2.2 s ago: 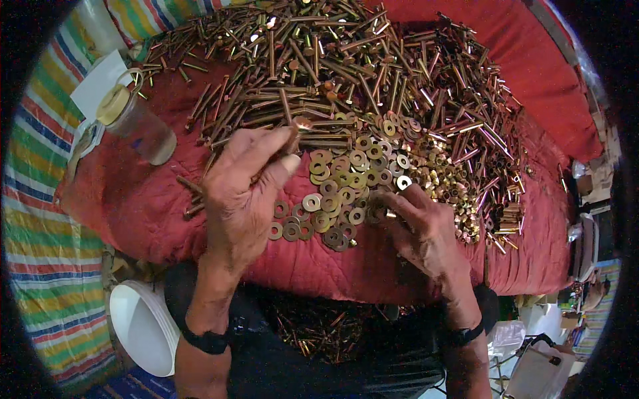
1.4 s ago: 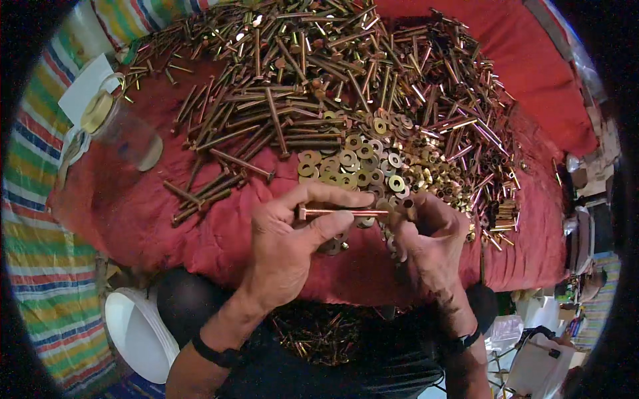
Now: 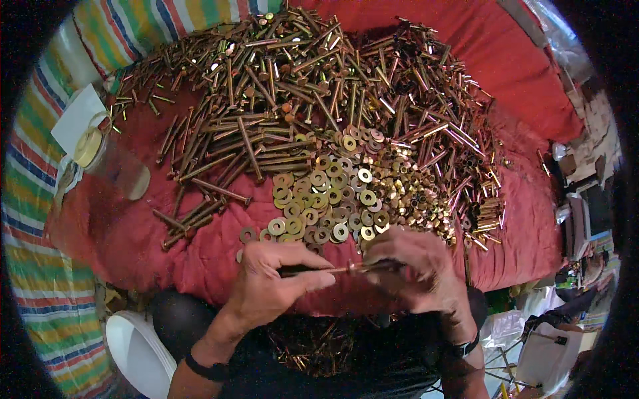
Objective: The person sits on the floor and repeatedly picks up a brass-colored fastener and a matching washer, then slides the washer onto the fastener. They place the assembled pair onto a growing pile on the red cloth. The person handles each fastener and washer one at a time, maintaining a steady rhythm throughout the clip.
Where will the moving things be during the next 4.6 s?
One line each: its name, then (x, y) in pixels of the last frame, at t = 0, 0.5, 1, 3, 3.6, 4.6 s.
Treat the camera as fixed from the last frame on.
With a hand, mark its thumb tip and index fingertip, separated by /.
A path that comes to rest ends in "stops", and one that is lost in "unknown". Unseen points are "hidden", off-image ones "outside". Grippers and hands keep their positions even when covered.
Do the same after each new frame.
long brass hex bolt: (324, 270) (334, 284) (327, 270) (327, 277) (328, 279) (336, 317)
brass sleeve tube: (381, 265) (354, 281) (346, 261) (351, 274) (352, 277) (350, 322)
small brass cone nut: hidden hidden hidden (369, 272) (368, 275) (367, 328)
left hand: (327, 275)/(325, 268) (339, 260)/(353, 270) (336, 268)/(341, 260) (346, 283)/(346, 277) (346, 282)/(345, 278) (342, 296)/(346, 292)
right hand: (374, 281)/(368, 258) (388, 264)/(387, 242) (397, 240)/(400, 226) (370, 279)/(372, 256) (368, 283)/(373, 267) (401, 244)/(405, 240)

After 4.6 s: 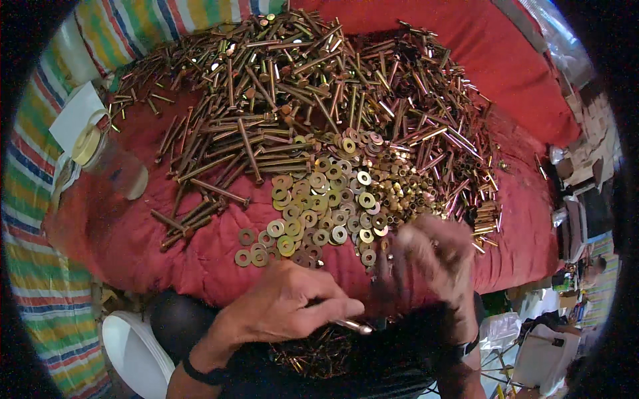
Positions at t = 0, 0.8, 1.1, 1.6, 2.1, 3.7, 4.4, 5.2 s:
long brass hex bolt: (250, 150) (263, 178) (269, 190) (312, 224) (291, 255) (344, 256) (331, 257) (337, 259)
brass sleeve tube: hidden hidden hidden (370, 245) (375, 255) (410, 230) (394, 232) (360, 254)
left hand: (341, 298)/(345, 294) (256, 165)/(266, 150) (268, 165)/(271, 162) (321, 222)/(314, 214) (287, 258)/(277, 249) (335, 256)/(335, 251) (320, 239)/(331, 241) (344, 262)/(350, 252)
right hand: (400, 246)/(404, 242) (444, 169)/(444, 147) (376, 245)/(372, 221) (360, 244)/(356, 230) (362, 251)/(362, 239) (455, 198)/(432, 201) (421, 206)/(409, 202) (413, 246)/(428, 241)

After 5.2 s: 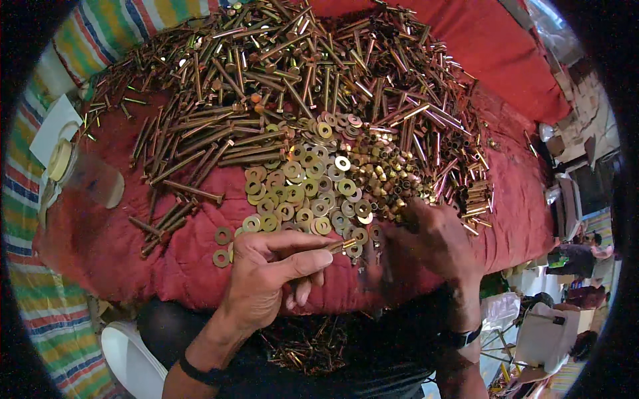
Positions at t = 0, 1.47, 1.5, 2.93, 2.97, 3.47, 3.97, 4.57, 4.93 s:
long brass hex bolt: (318, 253) (315, 269) (315, 269) (315, 269) (315, 269) (314, 270) hidden hidden hidden
long brass hex bolt: (193, 190) (193, 190) (193, 190) (193, 190) (193, 190) (193, 190) (195, 189) (197, 188) (237, 200)
brass sleeve tube: (341, 246) (344, 266) (344, 266) (345, 266) (344, 266) (342, 267) hidden hidden hidden
brass sleeve tube: hidden hidden hidden hidden hidden hidden hidden (460, 137) (389, 221)
left hand: (324, 256)/(331, 245) (335, 268)/(332, 267) (335, 269)/(331, 266) (335, 273)/(333, 273) (334, 272)/(331, 273) (330, 268)/(329, 275) (198, 209)/(211, 188) (204, 198)/(207, 182) (237, 185)/(251, 180)
right hand: (401, 233)/(418, 226) (364, 273)/(364, 251) (365, 270)/(366, 254) (368, 269)/(369, 243) (369, 270)/(370, 241) (352, 277)/(364, 260) (443, 148)/(453, 143) (471, 150)/(452, 130) (383, 238)/(381, 222)

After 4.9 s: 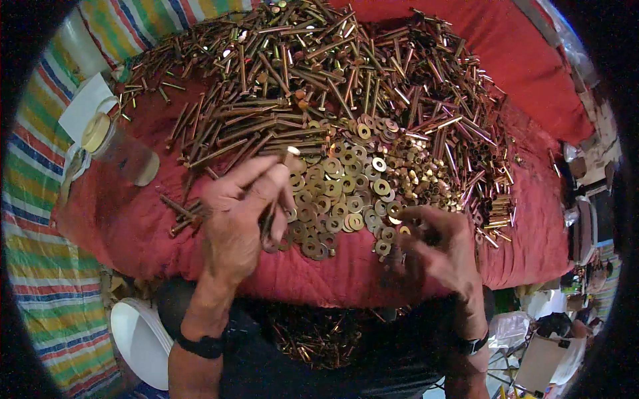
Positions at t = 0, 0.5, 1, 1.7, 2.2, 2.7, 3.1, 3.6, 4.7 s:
long brass hex bolt: (281, 188) (328, 215) (343, 219) (343, 231) (347, 252) (343, 281) (356, 266) (339, 259) (343, 263)
flat brass washer: hidden (391, 229) (383, 235) (358, 230) (362, 252) hidden hidden hidden hidden
brass sleeve tube: (417, 223) (413, 221) (403, 221) (409, 226) (399, 249) (356, 284) (382, 267) (372, 254) (373, 263)
small brass cone nut: hidden hidden hidden hidden hidden hidden hidden (394, 249) (387, 262)
left hand: (281, 174)/(294, 170) (327, 201)/(333, 175) (352, 222)/(336, 200) (337, 238)/(323, 235) (337, 260)/(321, 250) (353, 231)/(380, 253) (370, 269)/(372, 264) (357, 256)/(356, 266) (364, 263)/(363, 265)
right hand: (410, 240)/(409, 224) (399, 241)/(401, 223) (390, 242)/(390, 228) (408, 243)/(403, 218) (407, 261)/(395, 232) (376, 298)/(369, 264) (413, 220)/(420, 204) (396, 265)/(395, 233) (385, 278)/(388, 245)

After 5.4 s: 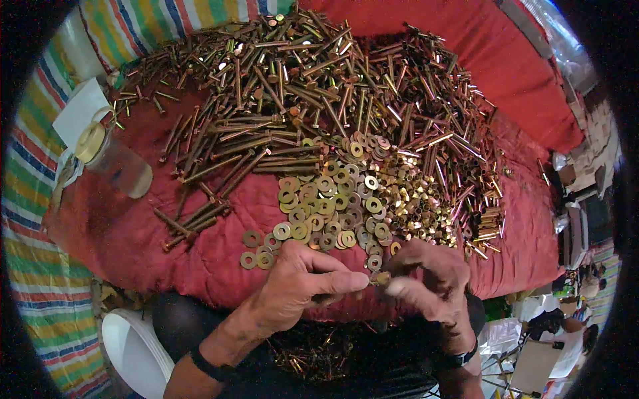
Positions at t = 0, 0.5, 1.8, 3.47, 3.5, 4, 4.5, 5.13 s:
flat brass washer: hidden hidden hidden (382, 246) (379, 245) (364, 250) (367, 247) hidden
brass sleeve tube: hidden hidden hidden (419, 249) (414, 253) (426, 231) (404, 223) (366, 253)
left hand: (359, 284)/(354, 289) (356, 281)/(353, 289) (204, 193)/(210, 175) (334, 282)/(351, 255) (336, 282)/(347, 257) (338, 266)/(341, 257) (341, 263)/(346, 253) (353, 265)/(362, 248)
right hand: (382, 290)/(389, 269) (375, 293)/(384, 260) (459, 181)/(455, 170) (392, 255)/(389, 241) (390, 256)/(386, 241) (443, 214)/(424, 212) (418, 212)/(407, 197) (380, 263)/(378, 234)

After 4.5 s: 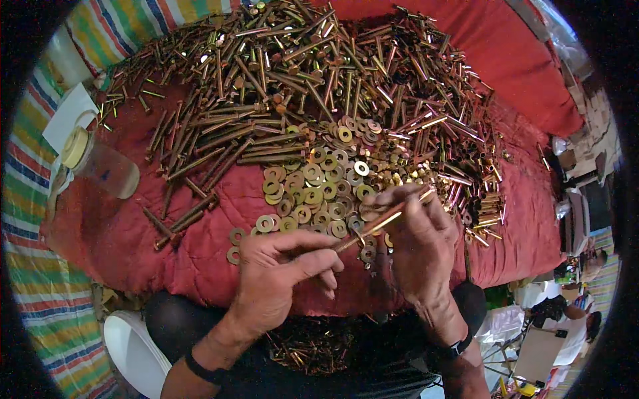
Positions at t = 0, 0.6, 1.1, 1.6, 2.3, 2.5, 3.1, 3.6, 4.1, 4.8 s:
long brass hex bolt: (337, 248) (337, 253) (326, 258) (323, 271) (329, 274) (324, 267) (325, 272) (325, 273) (327, 276) hidden
brass sleeve tube: (397, 210) (357, 245) (350, 251) (353, 267) (363, 271) (354, 264) (354, 270) (354, 272) (354, 276) hidden
left hand: (330, 256)/(336, 245) (342, 258)/(352, 239) (335, 258)/(340, 247) (338, 266)/(338, 269) (346, 274)/(342, 274) (338, 271)/(337, 273) (341, 269)/(339, 276) (345, 273)/(342, 277) (345, 272)/(344, 278) (197, 202)/(200, 179)
right hand: (412, 198)/(400, 182) (371, 254)/(369, 224) (398, 231)/(409, 225) (385, 272)/(383, 251) (379, 263)/(389, 256) (372, 272)/(382, 244) (370, 281)/(376, 256) (367, 288)/(374, 262) (363, 285)/(372, 269) (457, 176)/(459, 162)

